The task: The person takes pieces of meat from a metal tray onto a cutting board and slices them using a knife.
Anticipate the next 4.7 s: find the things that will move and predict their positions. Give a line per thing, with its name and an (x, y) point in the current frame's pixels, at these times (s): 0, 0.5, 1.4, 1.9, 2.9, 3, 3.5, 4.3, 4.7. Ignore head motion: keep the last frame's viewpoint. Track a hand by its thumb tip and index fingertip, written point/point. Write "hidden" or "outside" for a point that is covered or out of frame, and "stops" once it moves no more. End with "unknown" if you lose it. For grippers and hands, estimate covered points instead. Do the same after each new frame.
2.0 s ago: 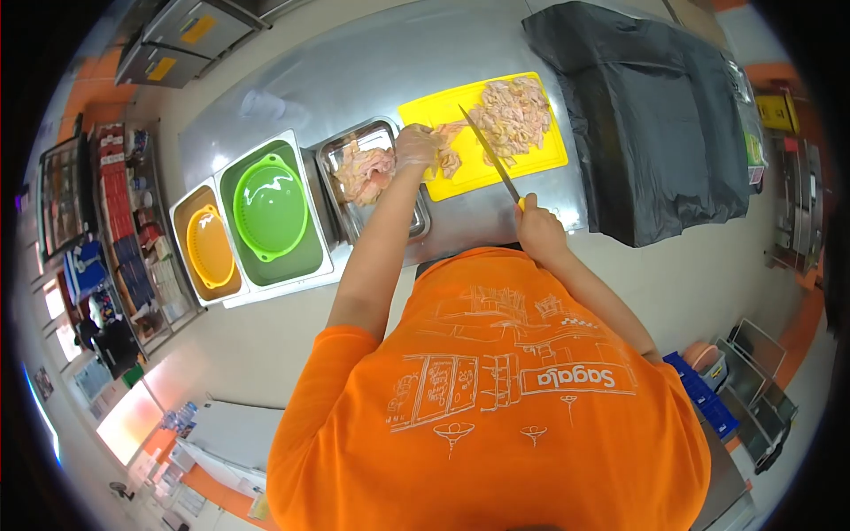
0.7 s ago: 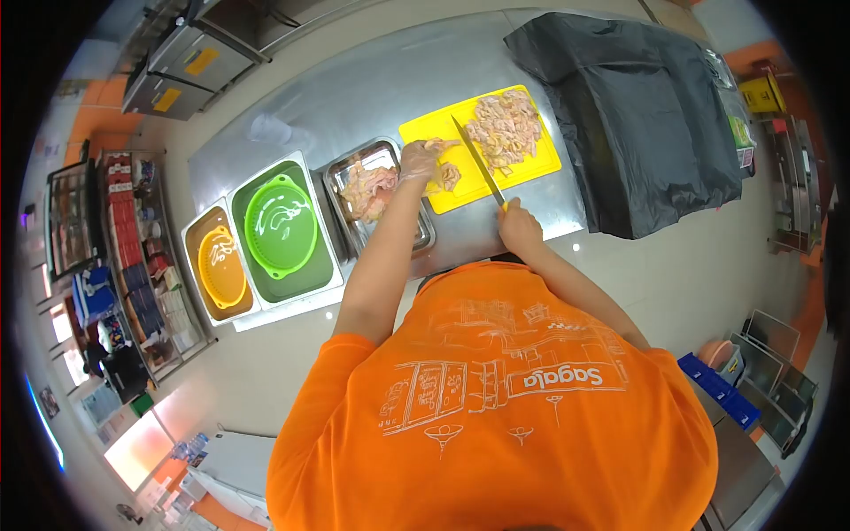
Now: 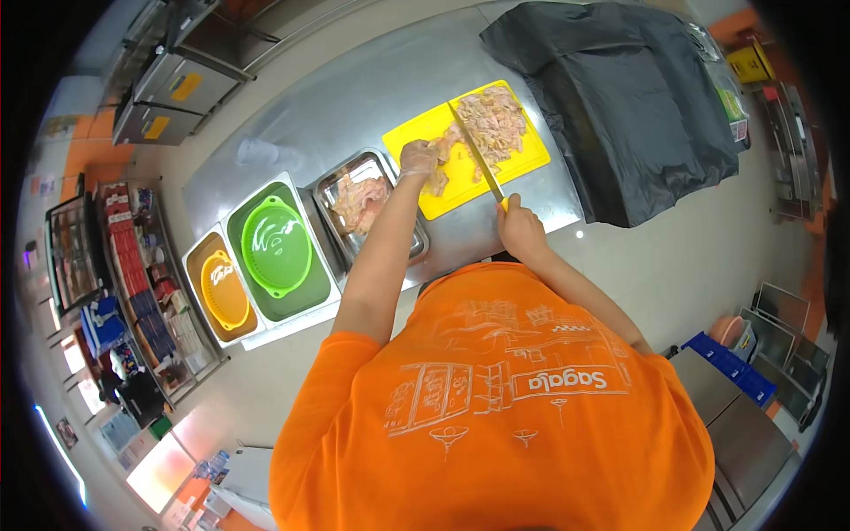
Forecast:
knife with yellow handle: (479, 159) (462, 170) (443, 149) (448, 150) (457, 164) (451, 165) (439, 157) (478, 166) (472, 175)
strip of raw chicken: (444, 143) (433, 153) (430, 161) (424, 156) (432, 155) (430, 154) (431, 154) (425, 157) (422, 158)
left hand: (442, 145)/(437, 152) (428, 162)/(423, 158) (436, 158)/(426, 161) (429, 155)/(429, 156) (428, 158)/(421, 160) (426, 157)/(419, 161) (424, 162)/(415, 166) (432, 163)/(422, 166) (430, 161)/(424, 156)
right hand: (499, 208)/(513, 210) (488, 216)/(502, 215) (464, 187)/(477, 183) (471, 189)/(485, 188) (486, 206)/(501, 202) (483, 205)/(498, 201) (469, 195)/(483, 191) (503, 208)/(518, 207) (503, 214)/(517, 213)

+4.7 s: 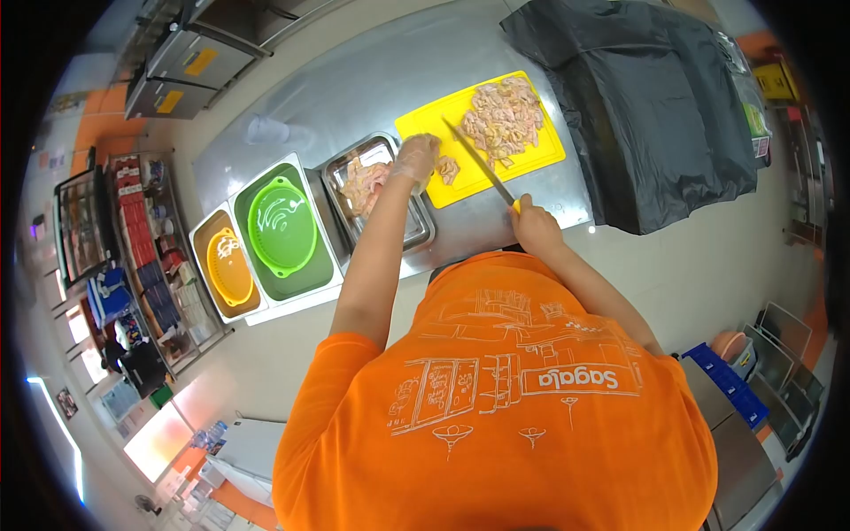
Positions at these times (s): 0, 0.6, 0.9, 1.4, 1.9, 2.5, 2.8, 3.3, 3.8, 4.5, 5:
knife with yellow handle: (483, 167) (496, 160) (498, 161) (496, 164) (486, 180) (502, 175) (509, 164) (490, 173) (487, 172) (511, 200) (522, 200)
crumpled piece of raw chicken: (448, 170) (451, 167) (464, 165) (454, 159) (447, 165) (461, 162) (467, 157) (462, 164) (460, 165) (458, 161) (466, 162)
left hand: (442, 149)/(436, 144) (459, 171)/(441, 171) (470, 164)/(456, 170) (463, 158)/(459, 162) (450, 169)/(444, 175) (465, 158)/(464, 159) (465, 157)/(461, 160) (461, 167)/(450, 177) (461, 161)/(447, 172) (446, 154)/(447, 156) (468, 158)/(462, 162)
right hand: (512, 209)/(526, 209) (522, 203)/(535, 203) (524, 204)/(535, 203) (521, 211)/(534, 211) (515, 225)/(528, 223) (527, 222)/(540, 221) (530, 213)/(543, 213) (516, 221)/(529, 220) (513, 217)/(528, 215) (539, 248)/(555, 245) (548, 249)/(562, 247)

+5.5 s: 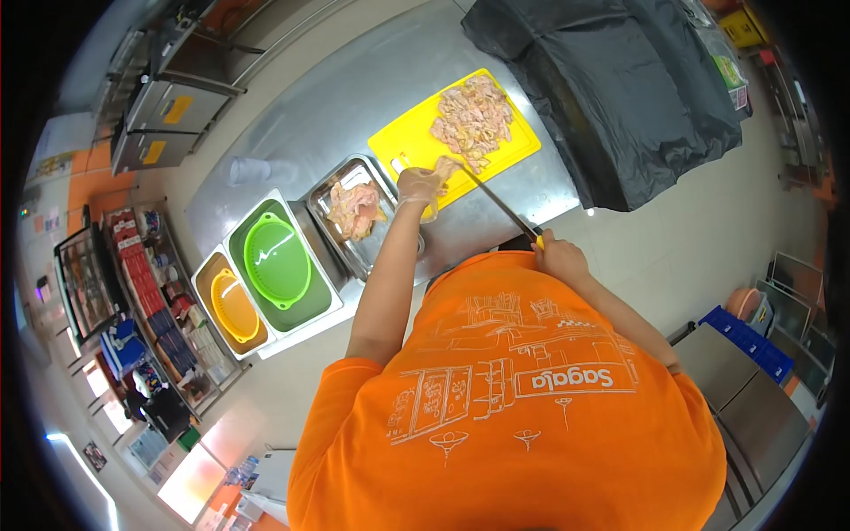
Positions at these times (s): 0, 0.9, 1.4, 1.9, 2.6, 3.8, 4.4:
knife with yellow handle: (502, 206) (489, 190) (467, 191) (438, 162) (459, 179) (462, 184) (429, 157)
left hand: (445, 175)/(435, 180) (424, 163)/(420, 163) (431, 175)/(428, 178) (434, 182)/(435, 189) (441, 184)/(437, 191) (432, 176)/(428, 180) (429, 185)/(427, 189)
right hand: (534, 247)/(549, 242) (519, 231)/(533, 228) (497, 230)/(513, 224) (470, 202)/(487, 197) (493, 219)/(506, 215) (497, 226)/(511, 221) (464, 194)/(478, 187)

